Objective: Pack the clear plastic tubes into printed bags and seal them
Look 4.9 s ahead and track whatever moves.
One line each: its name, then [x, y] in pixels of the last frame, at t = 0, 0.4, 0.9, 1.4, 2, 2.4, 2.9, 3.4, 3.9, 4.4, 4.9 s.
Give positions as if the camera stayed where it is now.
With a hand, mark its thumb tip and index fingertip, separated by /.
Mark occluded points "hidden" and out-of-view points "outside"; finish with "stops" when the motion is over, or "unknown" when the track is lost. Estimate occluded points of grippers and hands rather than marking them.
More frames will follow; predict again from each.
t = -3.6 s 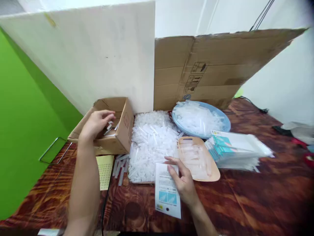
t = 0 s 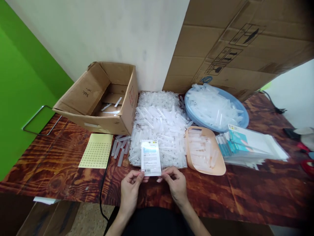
printed white and teal bag: [151, 158] [151, 159] [151, 160] [153, 163] [164, 163] [177, 174] [181, 183] [265, 229] [178, 173] [237, 219] hidden
left hand: [143, 173]/[144, 175] [144, 173]/[144, 177] [144, 172]/[145, 179] [148, 171]/[146, 182] [153, 178]/[153, 186] [162, 180]/[159, 183] [169, 180]/[167, 188] [194, 194]/[194, 188] [167, 175]/[169, 178] [167, 167]/[171, 177] [162, 164]/[164, 169]
right hand: [162, 172]/[163, 177] [162, 171]/[164, 177] [163, 171]/[165, 180] [165, 167]/[168, 180] [164, 174]/[161, 169] [184, 174]/[177, 162] [188, 182]/[181, 170] [251, 218]/[243, 205] [181, 173]/[177, 163] [226, 204]/[216, 191] unknown

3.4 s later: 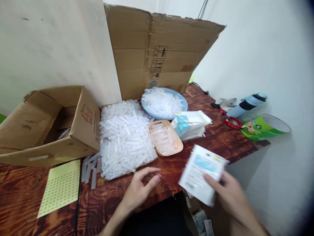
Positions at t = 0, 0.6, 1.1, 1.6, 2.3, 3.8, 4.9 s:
printed white and teal bag: [203, 174] [143, 166] [191, 178] hidden hidden hidden hidden
printed white and teal bag: [190, 119] [190, 119] [190, 119] [190, 119] [190, 119] [131, 196] [128, 196]
thin white peel-off strip: hidden hidden hidden hidden hidden [149, 169] [148, 175]
left hand: [156, 176]/[159, 171] [134, 172]/[139, 174] [134, 165]/[141, 172] [131, 165]/[135, 169] [120, 167]/[135, 164] [126, 183]/[128, 191] [121, 174]/[122, 172]
right hand: [194, 172]/[192, 166] [144, 164]/[143, 158] [181, 171]/[178, 166] unknown

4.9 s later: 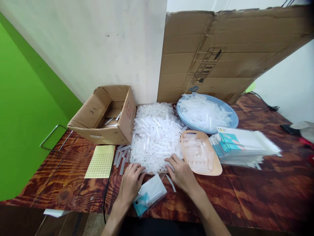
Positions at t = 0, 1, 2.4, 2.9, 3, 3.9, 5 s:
clear plastic tube: hidden [157, 171] [173, 162] [174, 162] [172, 161] [172, 165] [192, 170]
left hand: [144, 171]/[146, 169] [148, 169]/[151, 168] [135, 140]/[139, 142] [144, 141]/[147, 137] [150, 146]/[150, 142] [157, 165]/[160, 159] [148, 195]/[145, 184]
right hand: [168, 164]/[164, 162] [158, 174]/[155, 172] [168, 160]/[166, 159] [169, 159]/[167, 157] [167, 159]/[165, 157] [165, 161]/[163, 164] [185, 170]/[184, 168]

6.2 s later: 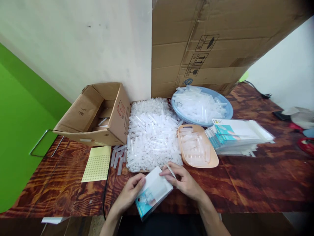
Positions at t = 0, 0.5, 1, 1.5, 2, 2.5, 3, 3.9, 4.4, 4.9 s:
printed white and teal bag: [153, 192] [150, 193] [151, 168] [156, 202] [158, 193] [167, 188] [167, 188] [181, 184] [176, 182] [169, 174]
thin white peel-off strip: [172, 172] [172, 175] [168, 155] [155, 165] [125, 147] [89, 125] [112, 134] [140, 144] [107, 121] hidden
left hand: [146, 178]/[147, 187] [143, 178]/[143, 188] [147, 184]/[151, 172] [152, 168]/[156, 163] [142, 149]/[144, 153] [94, 106]/[93, 103] [78, 106]/[80, 100] [139, 146]/[139, 142] [106, 124]/[107, 118] [126, 139]/[130, 133]
right hand: [165, 177]/[160, 177] [167, 178]/[161, 182] [166, 169]/[161, 160] [155, 169]/[154, 176] [159, 167]/[151, 164] [167, 160]/[160, 157] [167, 159]/[161, 157] [192, 160]/[187, 157] [185, 157]/[180, 154] [179, 153]/[175, 148]

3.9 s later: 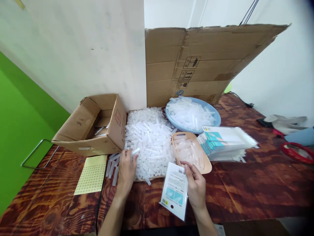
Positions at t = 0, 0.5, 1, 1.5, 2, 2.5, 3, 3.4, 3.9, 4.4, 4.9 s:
printed white and teal bag: [175, 190] [170, 187] [162, 180] [138, 161] [149, 157] [151, 163] [151, 167] [150, 168] [150, 169] [151, 171] [145, 178]
thin white peel-off strip: [135, 151] [105, 129] hidden hidden hidden hidden hidden hidden hidden hidden hidden
left hand: [135, 154]/[134, 150] [103, 132]/[104, 127] [122, 146]/[125, 141] [133, 164]/[136, 161] [139, 166]/[142, 164] [143, 178]/[144, 179] [145, 181]/[144, 185] [145, 182]/[145, 187] [146, 182]/[146, 190] [141, 181]/[145, 191] [148, 184]/[147, 183]
right hand: [185, 166]/[180, 164] [177, 163]/[173, 160] [172, 160]/[169, 155] [154, 162]/[153, 151] [161, 160]/[159, 160] [163, 177]/[162, 177] [161, 180]/[163, 183] [161, 180]/[163, 186] [159, 177]/[162, 185] [161, 174]/[163, 187] [156, 182]/[162, 174]

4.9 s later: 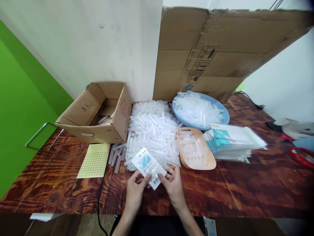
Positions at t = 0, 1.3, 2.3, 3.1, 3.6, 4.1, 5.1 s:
clear plastic tube: hidden [155, 175] [174, 153] [169, 144] [177, 147] [173, 153] [180, 155]
clear plastic tube: hidden hidden hidden [156, 143] [158, 144] [159, 150] hidden
left hand: [151, 174]/[150, 173] [152, 177]/[157, 170] [138, 127]/[138, 126] [155, 145]/[157, 144] [157, 145]/[157, 143] [156, 152]/[159, 149] [148, 151]/[147, 153]
right hand: [159, 172]/[166, 166] [196, 183]/[192, 178] [171, 152]/[169, 154] [159, 138]/[158, 146] [167, 139]/[165, 152] [164, 144]/[160, 151] [175, 151]/[172, 159]

